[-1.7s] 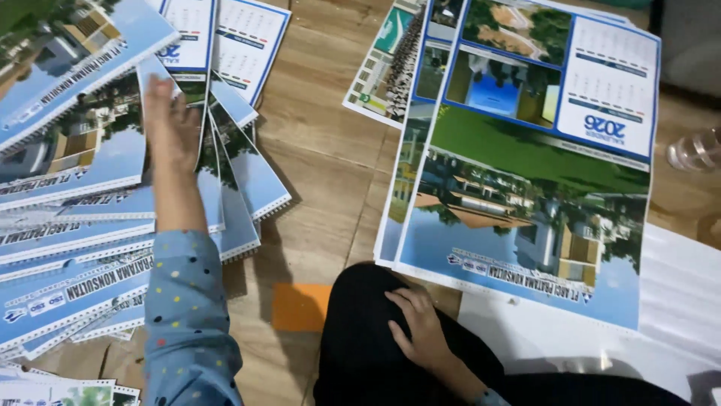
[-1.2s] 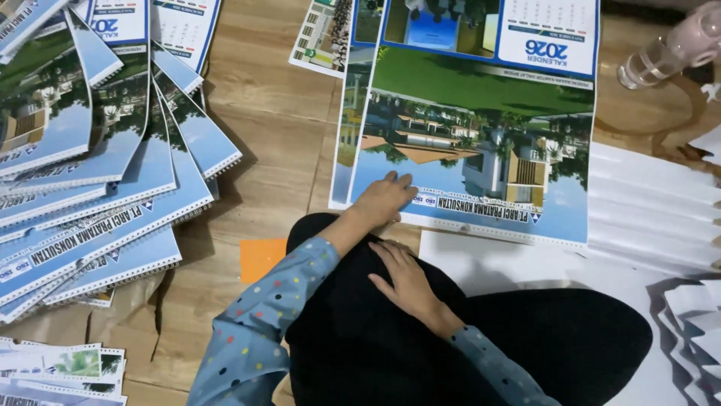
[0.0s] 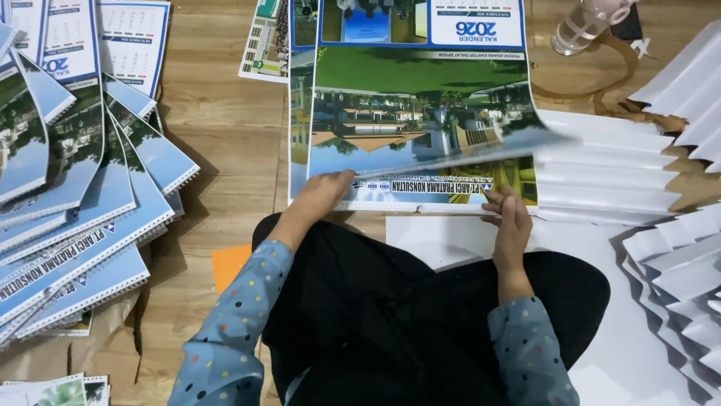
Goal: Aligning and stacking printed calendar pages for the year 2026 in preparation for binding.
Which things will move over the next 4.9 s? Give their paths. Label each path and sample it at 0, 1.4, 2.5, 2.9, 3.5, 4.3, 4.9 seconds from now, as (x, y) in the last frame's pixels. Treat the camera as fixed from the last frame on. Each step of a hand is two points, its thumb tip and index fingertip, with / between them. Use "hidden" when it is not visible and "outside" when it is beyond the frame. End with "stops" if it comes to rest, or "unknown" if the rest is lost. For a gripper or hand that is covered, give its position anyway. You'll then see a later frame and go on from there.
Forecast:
2026 calendar page set with punched edge: (419, 68) (417, 70) (415, 72) (417, 73) (417, 73) (409, 74) (403, 86)
left hand: (343, 189)/(347, 180) (457, 194)/(458, 177) (462, 188)/(464, 177) (460, 188)/(463, 180) (485, 186)/(480, 164) (463, 218)/(465, 222) (389, 225)/(390, 231)
right hand: (512, 195)/(502, 187) (511, 174)/(515, 163) (513, 170)/(516, 157) (508, 169)/(516, 157) (505, 182)/(523, 169) (562, 196)/(507, 184) (504, 214)/(526, 197)

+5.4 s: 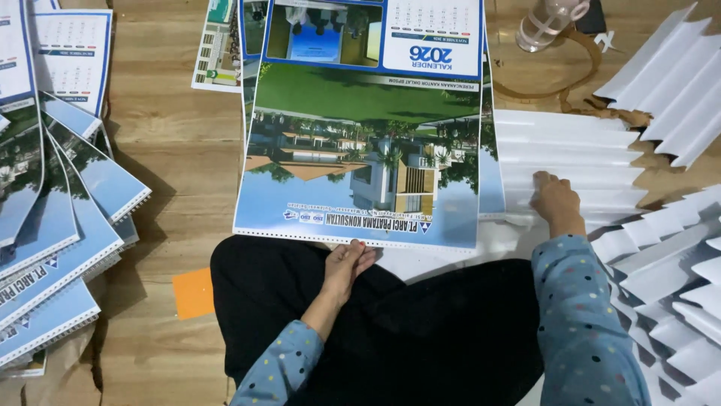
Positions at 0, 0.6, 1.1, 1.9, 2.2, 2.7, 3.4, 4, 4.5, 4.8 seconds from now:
white wire binding strip: hidden (612, 159) (399, 248) (414, 247) (414, 245) stops
left hand: (363, 243)/(362, 248) (365, 243)/(366, 246) (371, 247)/(377, 242) (389, 247)/(387, 246) (389, 246)/(386, 245) (394, 241)/(393, 242) (392, 241)/(390, 245) stops
right hand: (537, 205)/(538, 177) (599, 155)/(610, 147) (445, 258)/(445, 247) (443, 249)/(449, 253) (443, 254)/(440, 251) (451, 244)/(454, 245) (448, 243)/(451, 244) (453, 248)/(452, 248) (446, 247)/(448, 244) (443, 245)/(448, 243)

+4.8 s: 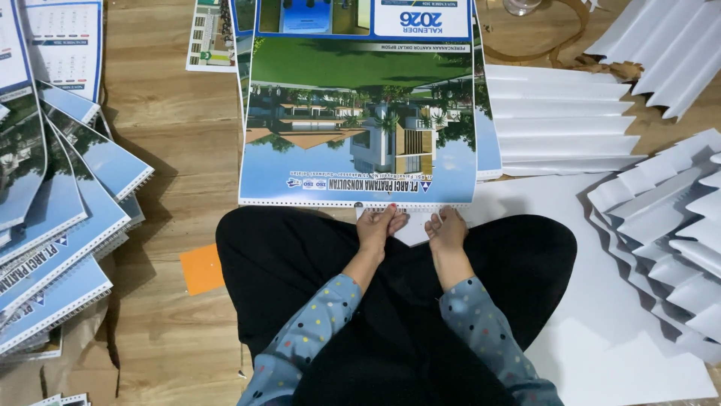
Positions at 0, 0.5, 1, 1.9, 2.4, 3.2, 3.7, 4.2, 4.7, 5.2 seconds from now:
2026 calendar page set with punched edge: (362, 64) (357, 61) (359, 59) (399, 42) (399, 42) (392, 56) stops
white wire binding strip: (417, 206) (413, 204) (414, 204) (494, 157) (494, 161) (492, 170) stops
white wire binding strip: hidden hidden hidden hidden (629, 68) (361, 218) (374, 210) stops
left hand: (392, 207)/(387, 212) (383, 200)/(379, 207) (373, 198)/(362, 200) (349, 199)/(354, 202) (351, 202)/(357, 204) (362, 221)/(365, 221) (362, 211)/(365, 215) (365, 205)/(366, 211) stops
right hand: (444, 210)/(448, 209) (447, 199)/(445, 209) (454, 204)/(454, 205) (543, 130)/(536, 113) (617, 71)/(626, 58) (407, 206)/(402, 204) (407, 198)/(400, 203) (406, 193)/(400, 202) stops

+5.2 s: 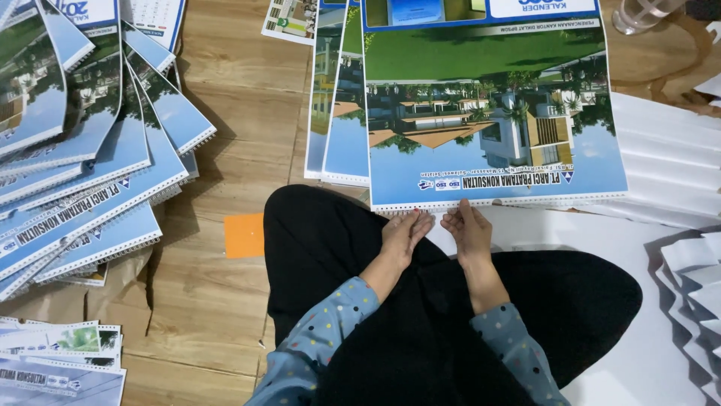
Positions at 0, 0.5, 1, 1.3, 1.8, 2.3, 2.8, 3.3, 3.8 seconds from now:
left hand: (418, 209)/(419, 213) (420, 212)/(420, 215) (419, 207)/(418, 212) (419, 203)/(417, 211) (418, 202)/(414, 211) (405, 200)/(405, 203) (395, 199)/(401, 208) (384, 201)/(385, 199) (377, 202)/(375, 196)
right hand: (465, 201)/(455, 211) (465, 201)/(456, 212) (465, 200)/(456, 212) (465, 199)/(456, 211) (465, 201)/(465, 209) (465, 199)/(464, 208) (475, 201)/(478, 205) (489, 206)/(486, 210) (486, 206)/(490, 210)

